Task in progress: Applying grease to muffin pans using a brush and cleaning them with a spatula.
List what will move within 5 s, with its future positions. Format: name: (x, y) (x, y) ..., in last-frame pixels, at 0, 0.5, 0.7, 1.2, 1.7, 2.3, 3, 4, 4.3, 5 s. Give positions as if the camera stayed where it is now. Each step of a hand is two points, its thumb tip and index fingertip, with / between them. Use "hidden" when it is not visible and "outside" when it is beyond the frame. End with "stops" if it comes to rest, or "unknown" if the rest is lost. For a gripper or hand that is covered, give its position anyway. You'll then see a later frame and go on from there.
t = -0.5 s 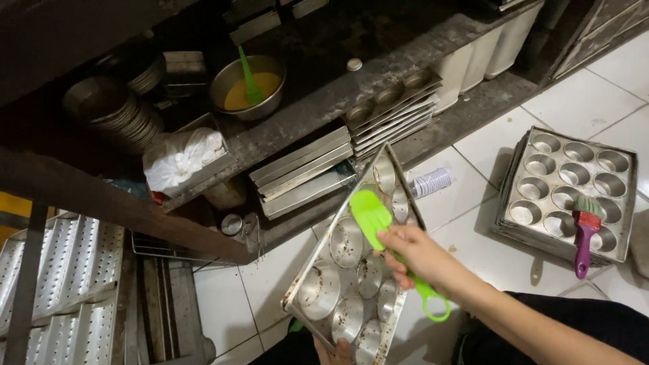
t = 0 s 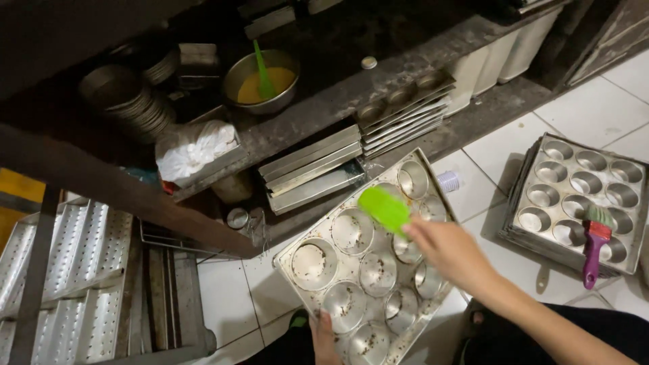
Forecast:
stained metal twelve-cup muffin pan: (366, 269) (373, 268) (373, 264) (401, 272) (401, 283) (397, 284) (382, 281) (361, 269) (365, 268) (390, 273)
green silicone spatula: (412, 230) (394, 256) (402, 232) (422, 206) (403, 213) (422, 212) (420, 218) (386, 251) (384, 247) (448, 185)
right hand: (403, 233)/(409, 244) (382, 242)/(385, 263) (388, 237)/(393, 250) (409, 213)/(420, 212) (394, 218)/(404, 213) (413, 221)/(419, 214) (410, 223)/(420, 219) (402, 261)/(400, 256) (390, 253)/(394, 247) (434, 190)/(444, 184)

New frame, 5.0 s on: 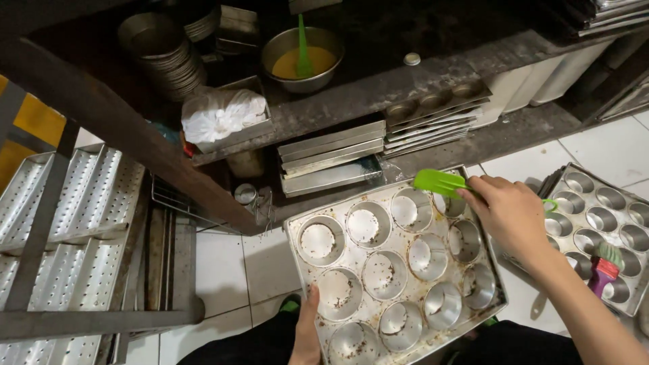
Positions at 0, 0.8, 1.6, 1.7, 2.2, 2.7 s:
stained metal twelve-cup muffin pan: (399, 268) (406, 291) (406, 281) (403, 281) (404, 285) (395, 272)
green silicone spatula: (477, 191) (455, 202) (433, 214) (432, 214) (407, 228) (394, 230)
left hand: (312, 287)/(331, 279) (318, 290)/(331, 281) (323, 288)/(339, 275) (324, 289)/(340, 277) (336, 288)/(346, 275) (331, 286)/(343, 275)
right hand: (461, 193)/(472, 188) (451, 210)/(456, 199) (420, 217)/(434, 217) (417, 217)/(429, 217) (398, 231)/(410, 229) (389, 235)/(399, 231)

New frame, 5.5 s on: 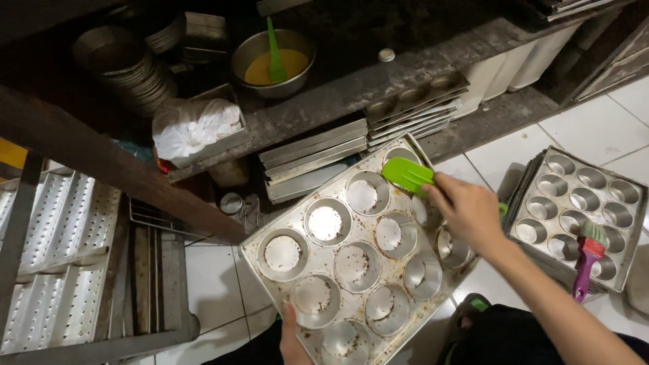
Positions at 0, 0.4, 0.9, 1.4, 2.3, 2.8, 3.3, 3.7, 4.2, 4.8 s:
stained metal twelve-cup muffin pan: (365, 255) (373, 261) (387, 284) (375, 272) hidden hidden hidden (364, 254) (358, 252) (366, 260)
green silicone spatula: (438, 187) (445, 188) (470, 202) (472, 210) (467, 205) (436, 212) (423, 212) (410, 228) (412, 233) (422, 243)
left hand: (282, 327)/(308, 310) (275, 293)/(304, 281) (281, 290)/(300, 279) (271, 282)/(294, 273) unknown
right hand: (426, 187)/(438, 190) (429, 192)/(438, 187) (458, 205)/(460, 196) (456, 215)/(459, 205) (456, 194)/(470, 204) (426, 207)/(434, 212) (406, 215)/(416, 221) (400, 222)/(412, 223) (401, 232)/(408, 224) (408, 249)/(415, 239)

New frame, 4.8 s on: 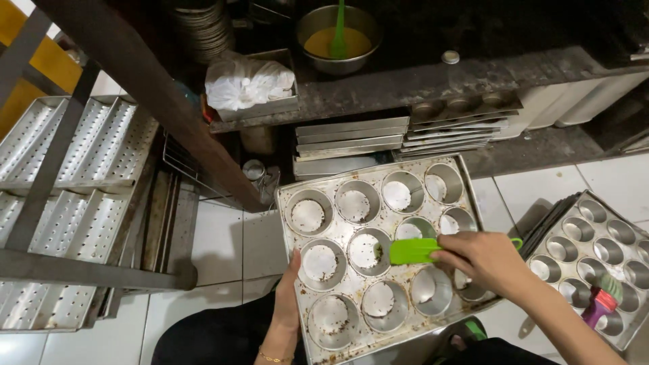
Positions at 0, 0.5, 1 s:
green silicone spatula: (448, 248) (450, 232) (453, 241)

